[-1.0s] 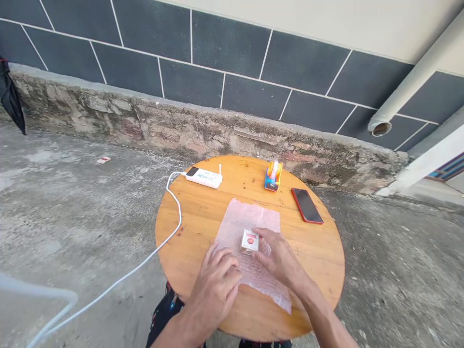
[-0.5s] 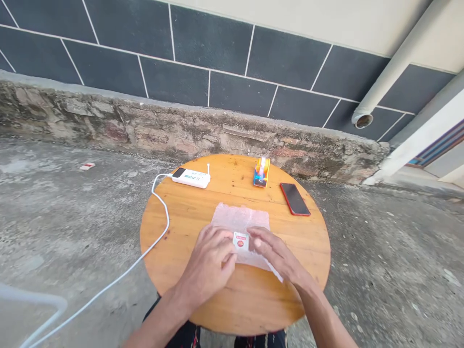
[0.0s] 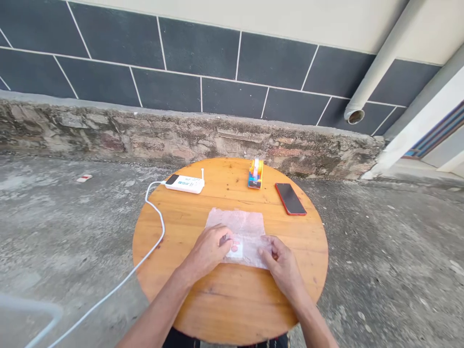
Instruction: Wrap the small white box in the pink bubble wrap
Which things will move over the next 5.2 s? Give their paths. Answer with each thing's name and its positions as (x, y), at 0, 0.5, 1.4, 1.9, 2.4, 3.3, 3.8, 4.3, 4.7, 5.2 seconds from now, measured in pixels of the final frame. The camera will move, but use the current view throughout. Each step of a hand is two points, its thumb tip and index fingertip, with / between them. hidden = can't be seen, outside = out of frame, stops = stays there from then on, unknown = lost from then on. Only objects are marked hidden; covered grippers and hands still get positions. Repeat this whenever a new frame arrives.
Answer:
left hand: (228, 241)/(231, 247) (226, 241)/(231, 244) (193, 236)/(195, 231) (193, 259)/(193, 252) (213, 247)/(209, 253) (217, 245)/(216, 249) (220, 241)/(218, 242) (223, 239)/(225, 243) (229, 248)/(233, 249) (226, 255)/(239, 257)
right hand: (260, 247)/(260, 241) (267, 258)/(272, 240) (234, 253)/(228, 249) (234, 251)/(229, 249) (234, 251)/(229, 249) (234, 250)/(230, 248) (233, 251)/(229, 250) (234, 252)/(226, 246) (238, 251)/(232, 238) (239, 253)/(235, 229)

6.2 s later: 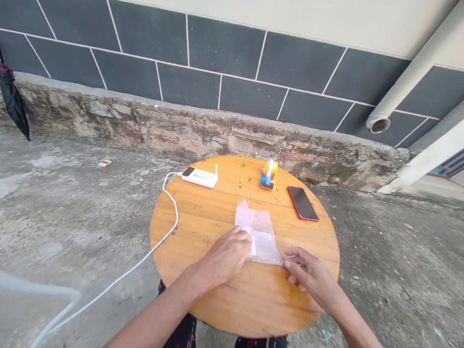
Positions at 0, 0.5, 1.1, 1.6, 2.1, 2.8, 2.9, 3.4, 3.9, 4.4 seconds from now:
pink bubble wrap sheet: (256, 235) (258, 234) (255, 233) (255, 233) (256, 233) (250, 230) (250, 228) (251, 230) stops
left hand: (247, 249)/(249, 261) (246, 251)/(245, 257) (244, 252)/(244, 259) (245, 247)/(249, 260) (247, 247)/(254, 257) (247, 249)/(252, 258) (246, 249)/(252, 258) (244, 247)/(249, 253) (241, 253)/(254, 259) (242, 226)/(247, 232)
right hand: (289, 258)/(287, 254) (278, 251)/(280, 249) (273, 252)/(276, 264) (269, 248)/(270, 262) (268, 248)/(274, 256) (257, 240)/(260, 227) (257, 240)/(259, 227) (259, 247)/(256, 232) (256, 252)/(253, 233) (256, 254)/(249, 235)

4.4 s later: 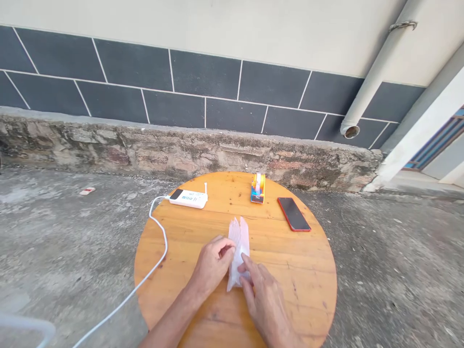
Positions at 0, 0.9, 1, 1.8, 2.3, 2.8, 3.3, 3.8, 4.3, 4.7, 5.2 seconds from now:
small white box with red logo: (240, 263) (243, 260) (243, 260) (241, 261) (239, 262) (239, 264) (239, 264) (238, 263) (239, 263) (240, 264) (238, 272)
pink bubble wrap sheet: (239, 253) (241, 252) (241, 252) (240, 252) (238, 255) (238, 254) (237, 254) (238, 254) (238, 255) (240, 254) (238, 264)
left hand: (231, 249)/(237, 254) (238, 239)/(235, 251) (242, 242)/(236, 251) (236, 251)/(235, 255) (232, 251)/(236, 237) (231, 290)/(244, 270) (233, 290)/(247, 267) (234, 285)/(239, 250) (227, 286)/(239, 252) (232, 280)/(245, 260) (231, 289)/(247, 268)

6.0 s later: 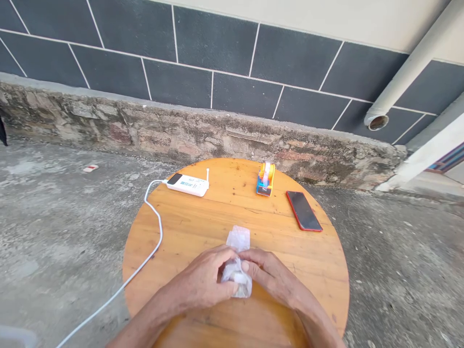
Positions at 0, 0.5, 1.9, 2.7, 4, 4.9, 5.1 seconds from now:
small white box with red logo: (238, 277) (239, 273) (237, 250) (235, 254) stops
pink bubble wrap sheet: (238, 265) (237, 263) (237, 251) (234, 254) stops
left hand: (232, 286)/(240, 272) (235, 280)/(234, 274) (237, 252)/(238, 251) (231, 238)/(232, 243) (228, 243)/(227, 248) stops

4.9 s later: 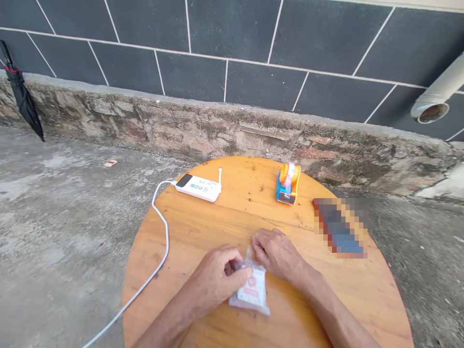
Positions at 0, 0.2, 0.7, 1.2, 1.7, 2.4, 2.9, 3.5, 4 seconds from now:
left hand: (246, 270)/(244, 276) (248, 270)/(245, 276) (247, 270)/(245, 276) (247, 271)/(252, 260) (248, 270)/(256, 264) (248, 270)/(255, 264) (249, 270)/(250, 277) (250, 270)/(252, 276) (249, 269)/(251, 264)
right hand: (260, 244)/(259, 251) (263, 242)/(260, 249) (260, 246)/(258, 251) (259, 252)/(259, 256) (259, 251)/(252, 249) (258, 254)/(259, 264) (256, 263)/(258, 273) (261, 262)/(262, 276) (264, 302)/(263, 272)

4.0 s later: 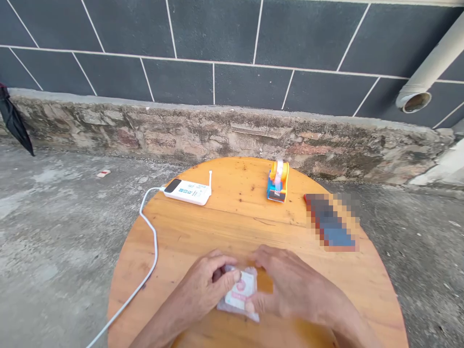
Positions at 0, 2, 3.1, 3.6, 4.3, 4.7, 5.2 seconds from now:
small white box with red logo: (241, 290) (244, 282) (246, 288) (246, 287) (247, 304) stops
pink bubble wrap sheet: (239, 291) (243, 283) (244, 291) (245, 290) (246, 301) stops
left hand: (237, 271)/(240, 266) (240, 309)/(245, 263) (225, 258)/(231, 257) (241, 281)/(239, 257) (241, 308)/(244, 250) (240, 309)/(245, 249) (242, 305)/(244, 249)
right hand: (250, 304)/(251, 273) (252, 302)/(241, 273) (264, 233)/(261, 237) (262, 245)/(261, 247) (250, 288)/(247, 284) (248, 274)/(249, 284) (256, 258)/(260, 269)

